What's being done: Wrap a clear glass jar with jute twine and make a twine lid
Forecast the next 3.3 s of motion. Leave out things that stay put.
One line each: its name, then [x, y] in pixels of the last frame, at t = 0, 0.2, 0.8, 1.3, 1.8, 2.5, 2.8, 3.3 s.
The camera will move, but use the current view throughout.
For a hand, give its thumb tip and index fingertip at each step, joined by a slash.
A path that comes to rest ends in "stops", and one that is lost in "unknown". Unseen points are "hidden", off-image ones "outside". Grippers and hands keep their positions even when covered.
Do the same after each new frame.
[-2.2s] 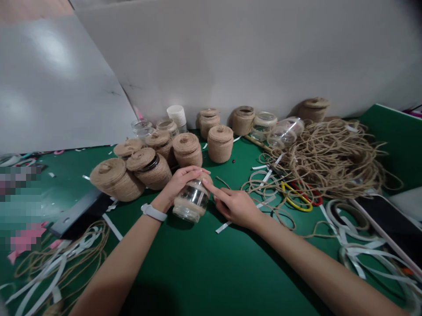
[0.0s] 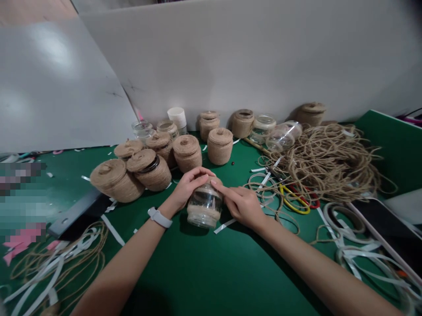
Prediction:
clear glass jar partly wrapped in twine: [204, 205] [205, 205] [199, 202] [196, 202] [203, 204] [199, 203] [195, 202] [191, 202]
left hand: [210, 176]/[213, 176] [212, 175]/[220, 176] [202, 174]/[208, 176] [210, 175]/[211, 174] [212, 174]/[212, 177] [207, 173]/[211, 177] [206, 177]/[212, 177] [209, 177]/[209, 178]
right hand: [226, 194]/[210, 180] [228, 194]/[211, 180] [226, 194]/[210, 184] [225, 197]/[207, 185] [226, 194]/[208, 184] [224, 196]/[206, 185] stops

